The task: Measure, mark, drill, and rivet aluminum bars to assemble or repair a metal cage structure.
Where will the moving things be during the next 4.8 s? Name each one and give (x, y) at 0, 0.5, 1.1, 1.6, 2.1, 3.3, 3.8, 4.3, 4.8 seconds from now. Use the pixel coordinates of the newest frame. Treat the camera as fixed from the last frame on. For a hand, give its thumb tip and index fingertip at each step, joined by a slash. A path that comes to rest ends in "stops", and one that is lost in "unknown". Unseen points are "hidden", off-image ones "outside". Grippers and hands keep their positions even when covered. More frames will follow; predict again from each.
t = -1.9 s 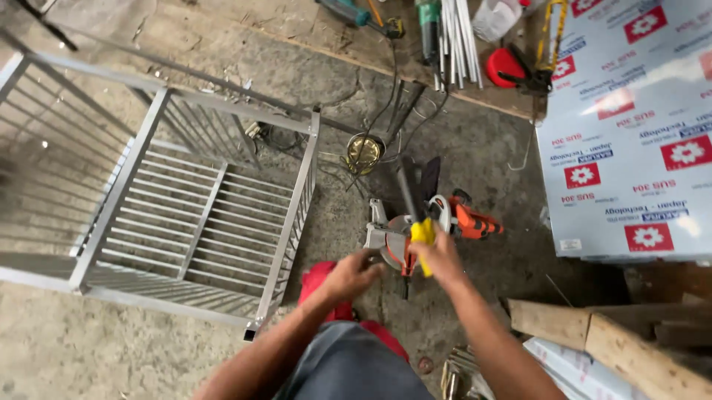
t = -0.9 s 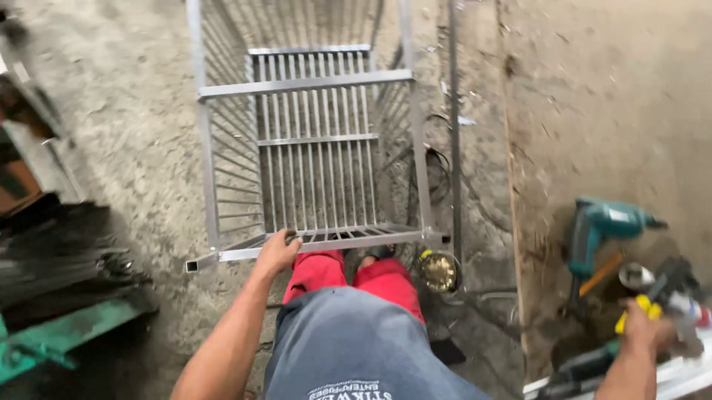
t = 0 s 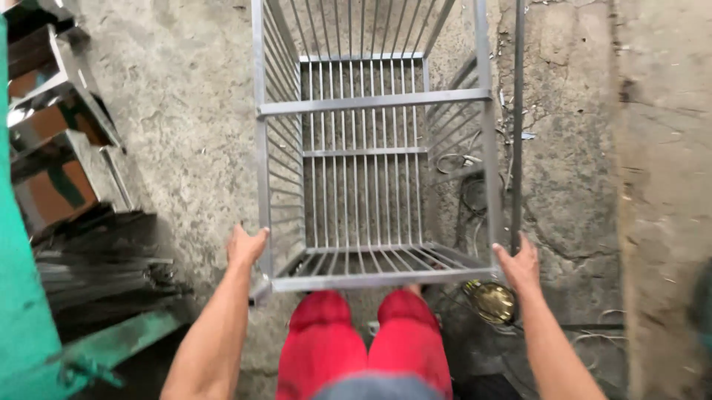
aluminum bar cage: (369, 144) (355, 151) (296, 144) (285, 139) (350, 51) stops
orange pencil: outside outside outside outside outside outside outside (644, 178) outside
yellow and black tape measure: outside outside outside outside outside hidden outside (631, 217) outside
left hand: (267, 229)/(240, 222) (268, 190)/(258, 198) (203, 169)/(195, 177) (191, 168)/(164, 160) (377, 284)/(376, 275) (491, 252)/(477, 234) (427, 146)/(416, 138) (408, 128)/(397, 128) (437, 56)/(435, 67)
right hand: (495, 246)/(525, 233) (485, 189)/(500, 195) (420, 194)/(425, 201) (409, 198)/(433, 197) outside (669, 343)/(687, 357) (689, 375)/(696, 390) unknown

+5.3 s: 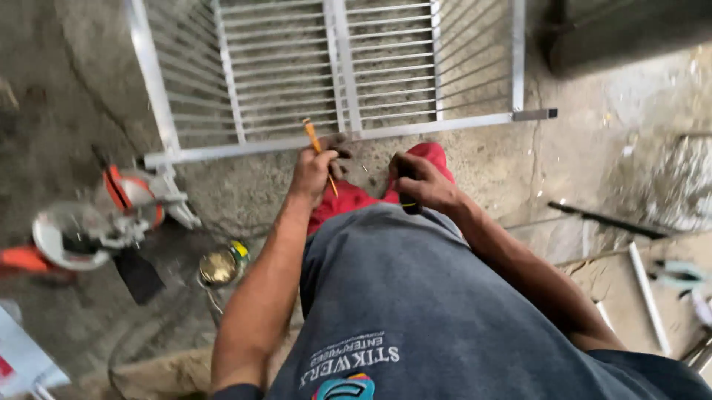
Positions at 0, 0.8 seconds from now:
orange pencil: (319, 153) (397, 138)
yellow and black tape measure: (409, 189) (426, 135)
left hand: (338, 156)/(350, 151) (414, 130)/(412, 129)
right hand: (395, 190)/(394, 186) (421, 155)/(417, 131)

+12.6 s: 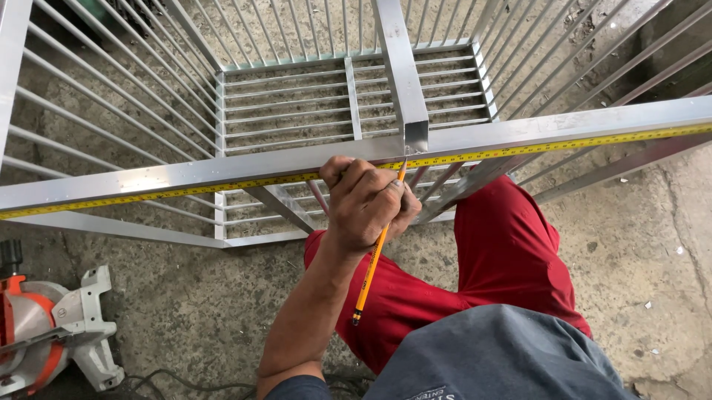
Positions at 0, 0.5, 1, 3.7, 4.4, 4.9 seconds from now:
orange pencil: (376, 250) (353, 283) (206, 368) (370, 180) hidden hidden
yellow and black tape measure: (445, 160) (578, 244) (670, 303) (398, 237) outside hidden
left hand: (399, 183)/(399, 192) (380, 240)/(398, 232) (193, 308)/(212, 286) (373, 160)/(350, 177) outside unknown

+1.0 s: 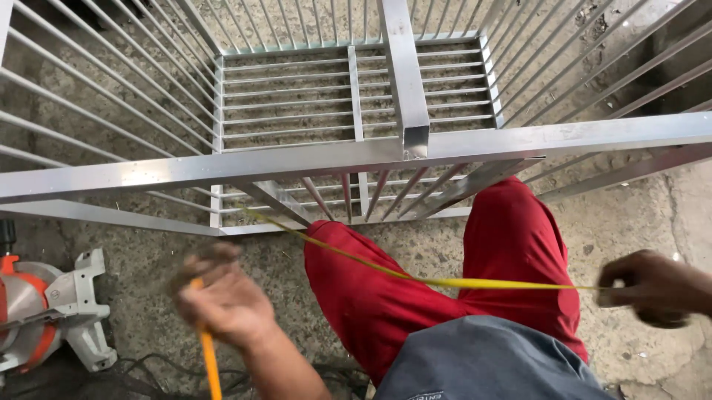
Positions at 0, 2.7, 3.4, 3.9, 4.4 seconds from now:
orange pencil: (208, 350) (373, 176) hidden hidden hidden
yellow and black tape measure: (659, 306) (404, 230) outside hidden hidden
left hand: (197, 293)/(215, 272) (377, 156)/(353, 171) outside unknown
right hand: (582, 303)/(597, 304) (612, 30)/(583, 67) unknown

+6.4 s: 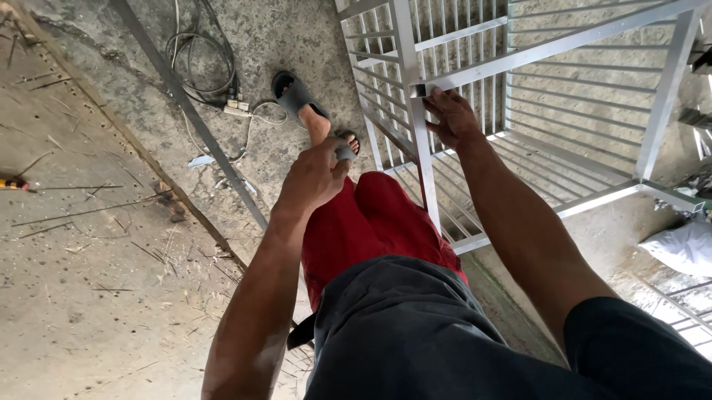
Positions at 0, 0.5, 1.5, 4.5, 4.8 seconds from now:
left hand: (348, 162)/(343, 142) (342, 164)/(333, 145) (318, 152)/(316, 133) outside (281, 153)/(278, 92)
right hand: (434, 90)/(432, 86) (432, 90)/(432, 86) (434, 88)/(434, 88) (400, 89)/(396, 87) (396, 97)/(394, 96)

